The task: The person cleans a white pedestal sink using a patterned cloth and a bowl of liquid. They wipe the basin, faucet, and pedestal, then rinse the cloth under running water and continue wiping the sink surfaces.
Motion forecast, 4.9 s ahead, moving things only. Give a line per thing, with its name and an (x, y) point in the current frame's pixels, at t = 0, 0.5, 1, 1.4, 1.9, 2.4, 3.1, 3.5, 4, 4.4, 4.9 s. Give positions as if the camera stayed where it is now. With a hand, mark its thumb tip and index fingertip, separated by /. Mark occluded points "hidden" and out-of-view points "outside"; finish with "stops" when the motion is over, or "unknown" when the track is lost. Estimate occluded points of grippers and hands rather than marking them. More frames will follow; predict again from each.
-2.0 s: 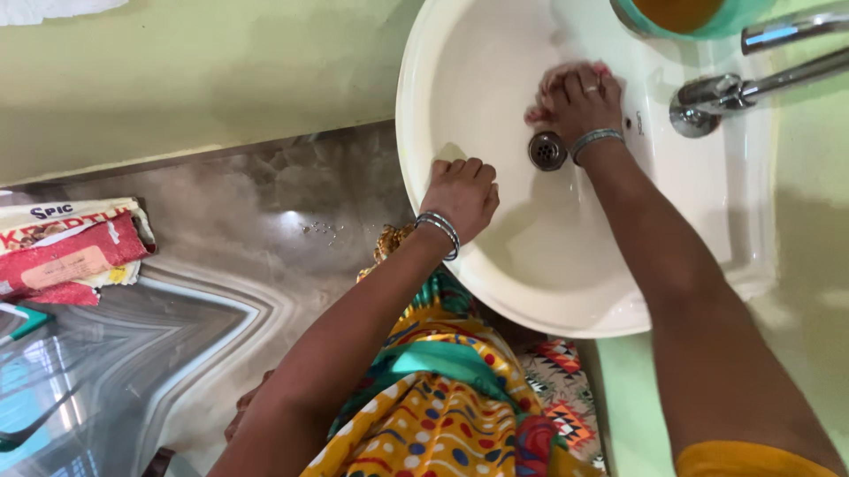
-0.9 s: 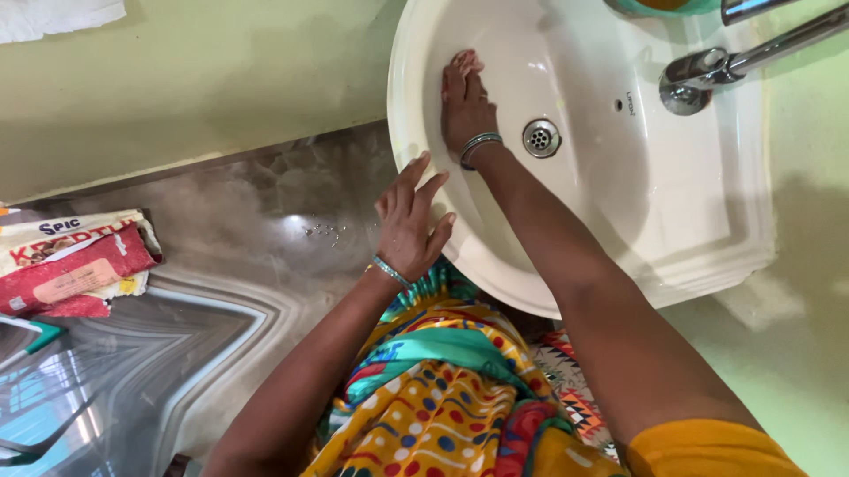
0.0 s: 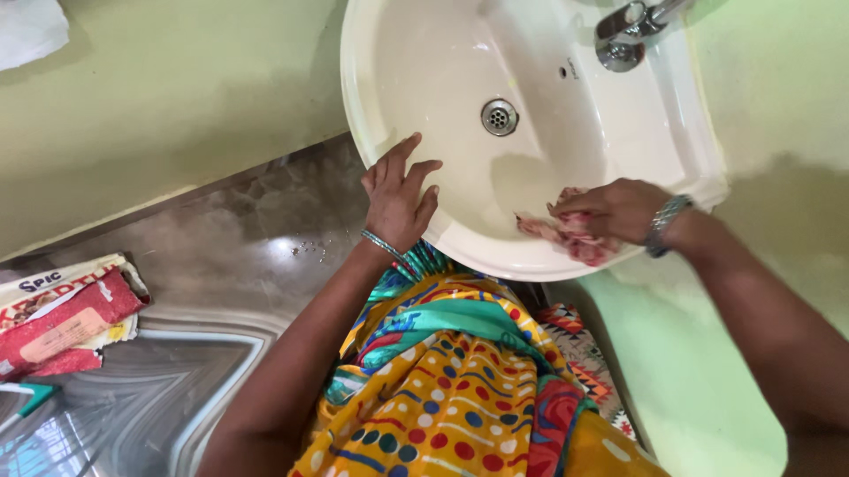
pink and red patterned cloth: (573, 231) (644, 90) (622, 121) (515, 203) (681, 178) (635, 173) (678, 182) (694, 103) (562, 220) (407, 183) outside
left hand: (433, 193)/(436, 165) (469, 202)/(478, 178) (478, 203)/(487, 182) (488, 210)/(496, 191) (668, 171)/(691, 141) (614, 225)/(644, 199) (666, 207)/(678, 172) (682, 161)/(686, 113) (520, 251)/(543, 218) (401, 221)/(393, 181) (410, 174)/(381, 118)
right hand: (581, 222)/(554, 207) (630, 114)/(656, 74) (620, 163)/(635, 123) (520, 228)/(522, 209) (671, 212)/(693, 180) (613, 230)/(633, 211) (698, 197)/(709, 185) (713, 143)/(714, 119) (572, 252)/(554, 228) (428, 225)/(405, 191) outside

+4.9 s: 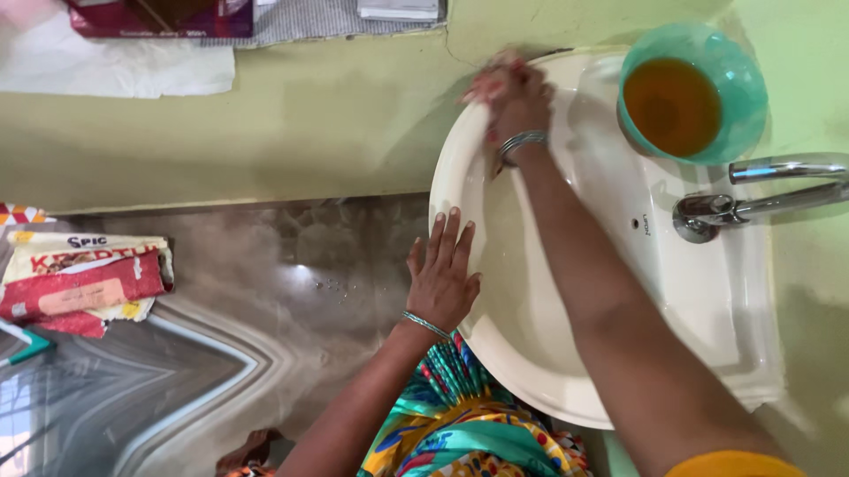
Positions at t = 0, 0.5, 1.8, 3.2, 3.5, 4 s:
pink and red patterned cloth: (501, 82) (504, 193) (571, 213) (535, 347) (695, 350) (698, 281)
teal plastic bowl: (691, 95) (691, 95) (691, 95) (691, 95) (688, 121) (663, 134)
left hand: (476, 279)/(469, 224) (489, 256)/(484, 208) (512, 241)/(512, 225) (563, 198)/(545, 180) (635, 117)/(589, 107) (594, 156)/(590, 141)
right hand: (496, 102)/(502, 70) (474, 220)/(481, 188) (568, 238)/(570, 205) (543, 360)/(536, 348) (683, 368)/(665, 341) (654, 305)/(676, 263)

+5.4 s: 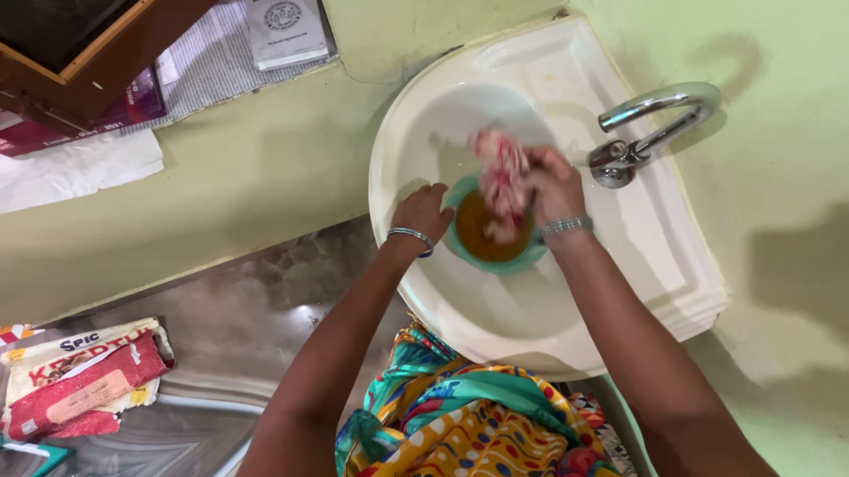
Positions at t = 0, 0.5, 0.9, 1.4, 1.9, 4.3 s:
pink and red patterned cloth: (503, 179) (564, 79) (557, 73) (582, 96) (536, 60) (568, 81)
left hand: (450, 212)/(442, 192) (440, 207)/(436, 196) (438, 202)/(433, 198) (442, 199)/(437, 198) (438, 195)/(433, 197) (546, 113)/(547, 69)
right hand: (524, 183)/(522, 159) (526, 99)/(551, 65) (526, 98)/(539, 79) (553, 113)/(571, 91) (540, 58)/(531, 53) (716, 11)/outside

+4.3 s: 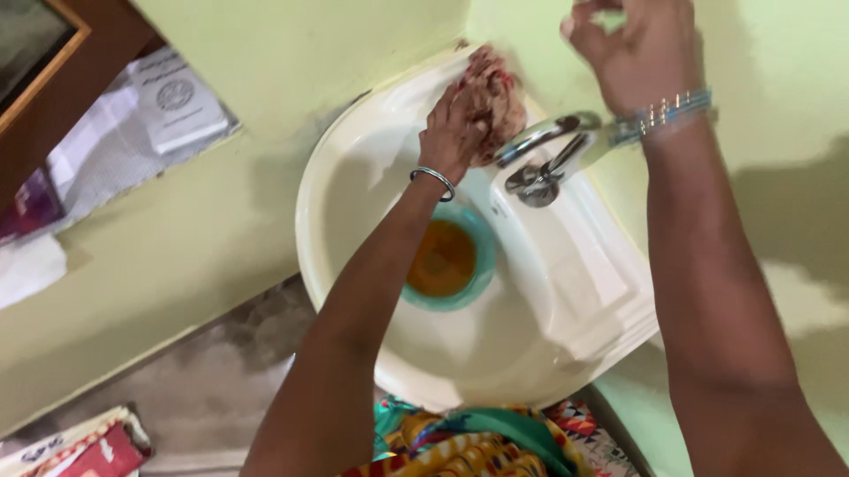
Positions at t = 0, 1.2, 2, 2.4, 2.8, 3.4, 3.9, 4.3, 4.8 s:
pink and red patterned cloth: (491, 99) (495, 81) (527, 88) (541, 149) (528, 209) (634, 213) (623, 102) (590, 228) (506, 261)
left hand: (477, 134)/(467, 92) (494, 106)/(499, 73) (523, 113)/(528, 71) (514, 186)/(543, 156) (532, 215)/(514, 182) (571, 221)/(584, 191) (599, 183)/(659, 145) (597, 287)/(622, 243) (452, 266)/(456, 239)
right hand: (579, 39)/(579, 11) (592, 266)/(585, 245) (571, 266)/(567, 247) (561, 269)/(557, 248) (578, 283)/(585, 256) (705, 221)/(713, 196) (620, 132)/(640, 102) (609, 252)/(602, 217) (548, 273)/(543, 239)

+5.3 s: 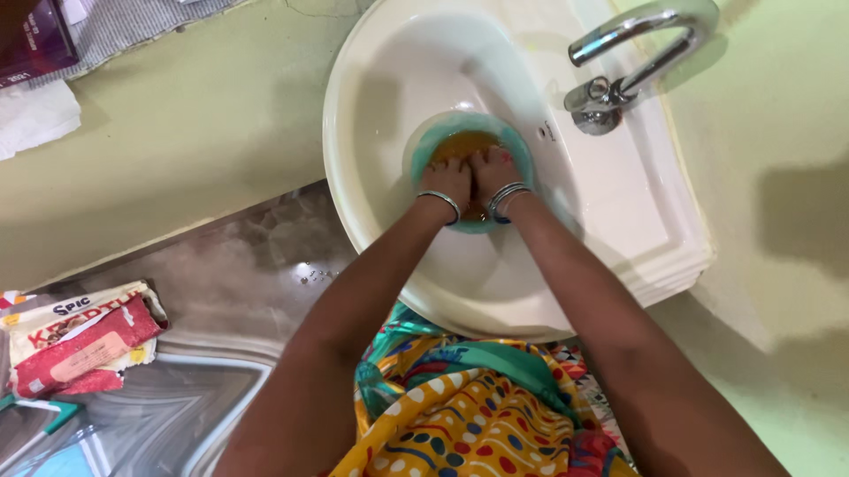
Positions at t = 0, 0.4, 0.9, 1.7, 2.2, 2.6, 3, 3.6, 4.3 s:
pink and red patterned cloth: (472, 162) (463, 165) (528, 136) (492, 158) (452, 164) (466, 157) (488, 129) (453, 154) (485, 172)
left hand: (462, 189)/(462, 170) (459, 196)/(461, 180) (499, 190)/(504, 159) (466, 151)/(480, 126) (449, 194)/(447, 181) (454, 122)/(471, 131) (459, 126)/(496, 153) (442, 131)/(469, 134) (491, 204)/(488, 186)
right hand: (472, 184)/(472, 152) (473, 183)/(471, 161) (560, 110)/(549, 92) (517, 164)/(509, 134) (456, 176)/(461, 145) (474, 156)/(472, 137) (507, 97)/(507, 82) (476, 190)/(459, 164) (495, 164)/(491, 149)

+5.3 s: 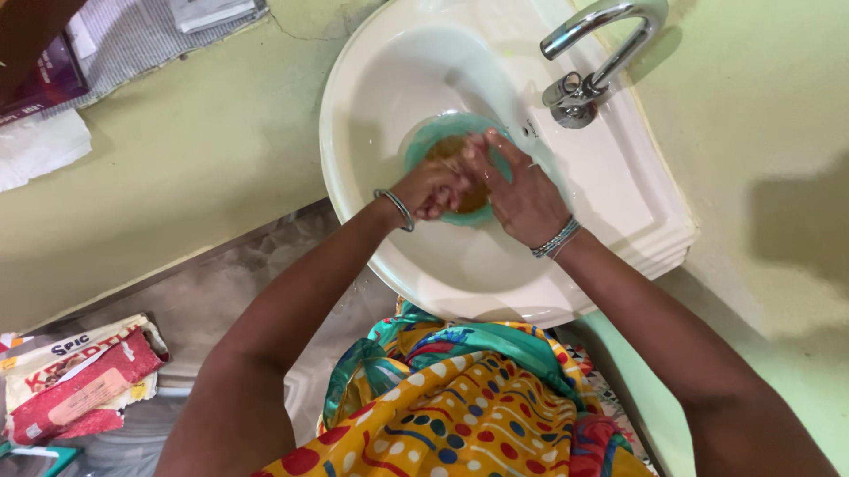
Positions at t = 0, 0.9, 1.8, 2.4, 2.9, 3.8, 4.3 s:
pink and red patterned cloth: (451, 183) (471, 186) (471, 165) (480, 151) (472, 198) (514, 196) (595, 211)
left hand: (466, 182)/(467, 189) (461, 170)/(468, 153) (478, 189)/(462, 182) (472, 148)/(464, 137) (457, 191)/(463, 176) (461, 190)/(479, 207) (546, 216)/(549, 205)
right hand: (491, 194)/(476, 152) (461, 185)/(459, 168) (474, 161)/(477, 153) (472, 160)/(473, 147) (468, 211)/(471, 198) (504, 234)/(531, 214) (645, 213)/(661, 210)

